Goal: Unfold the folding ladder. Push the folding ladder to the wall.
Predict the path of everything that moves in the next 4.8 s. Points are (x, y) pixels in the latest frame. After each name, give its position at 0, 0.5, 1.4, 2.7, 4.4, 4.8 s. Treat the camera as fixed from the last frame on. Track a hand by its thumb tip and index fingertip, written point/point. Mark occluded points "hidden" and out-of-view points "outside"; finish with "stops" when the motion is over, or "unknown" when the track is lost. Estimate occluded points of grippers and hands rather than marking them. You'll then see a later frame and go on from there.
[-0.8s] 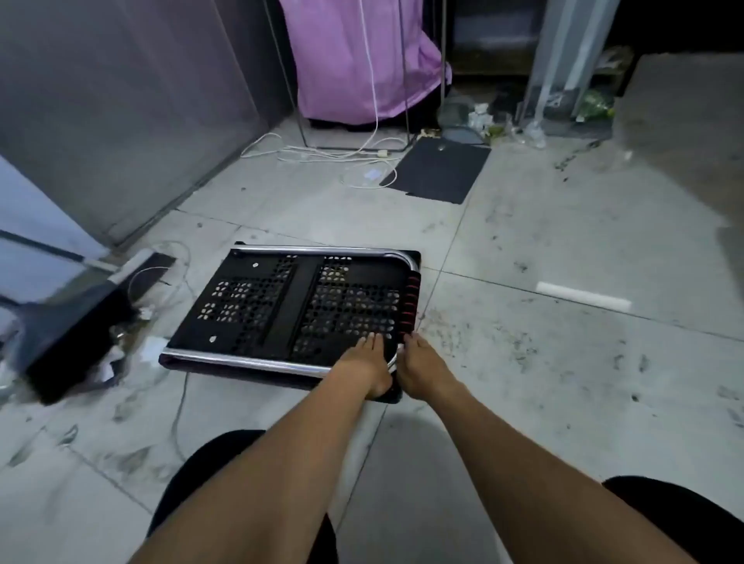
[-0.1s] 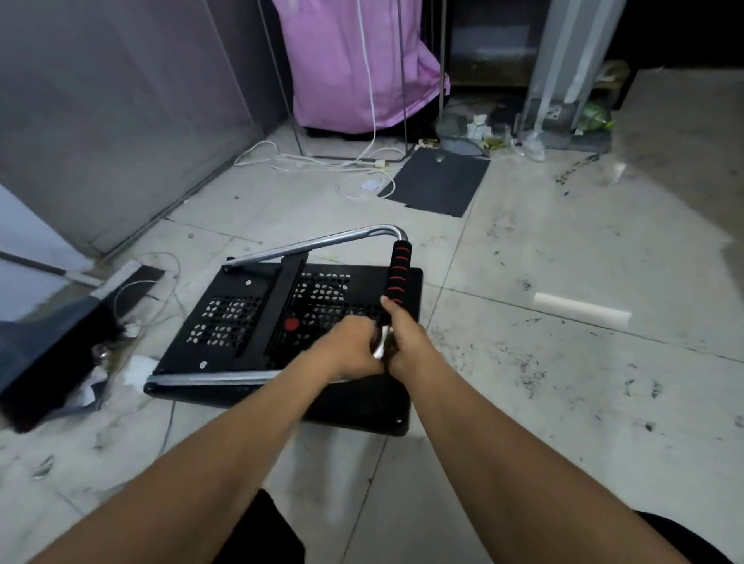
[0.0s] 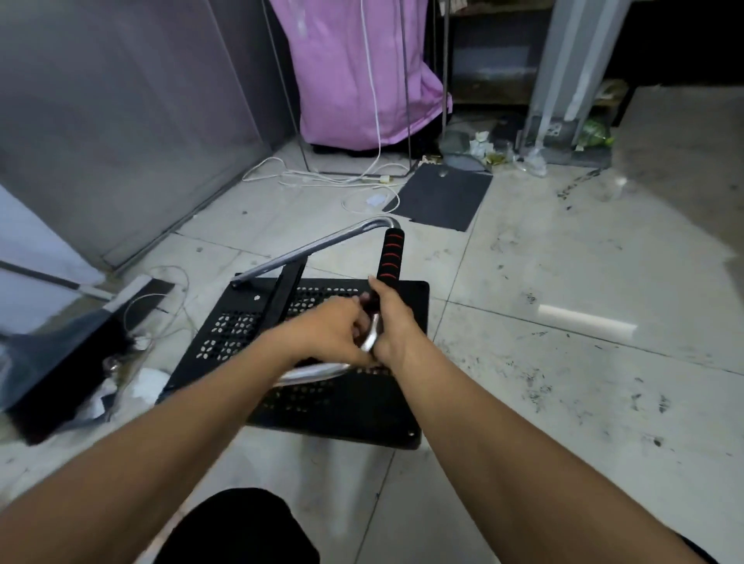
black folding platform cart with metal handle (folding ladder): (300, 340) (313, 352) (419, 51) outside hidden hidden
left hand: (369, 362)/(356, 353) (280, 240)/(306, 166) (55, 377)/(59, 377) (374, 147)/(366, 186) unknown
right hand: (362, 278)/(362, 295) (323, 208)/(323, 207) (183, 467)/(373, 415) (340, 329)/(390, 414) unknown

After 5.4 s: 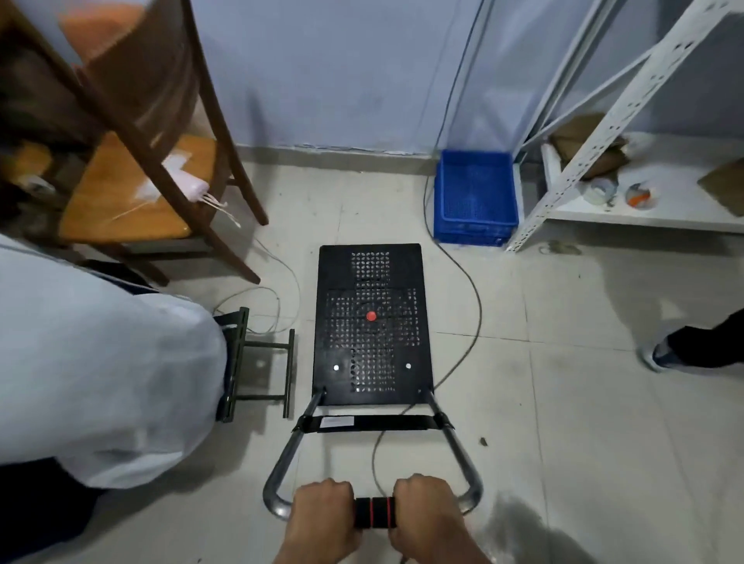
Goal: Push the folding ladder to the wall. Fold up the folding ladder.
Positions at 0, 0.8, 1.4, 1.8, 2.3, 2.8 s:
black folding platform cart with metal handle (folding ladder): (372, 317) (354, 152) (348, 108) (337, 102) (340, 101) (346, 133)
left hand: (350, 521)/(344, 508) (400, 259)/(392, 258) (429, 142)/(424, 146) (421, 98)/(417, 106) (407, 77)/(398, 80) (307, 123)/(298, 121)
right hand: (403, 515)/(403, 510) (435, 240)/(434, 230) (443, 119)/(442, 110) (430, 83)/(423, 78) (410, 65)/(404, 65) (371, 92)/(360, 67)

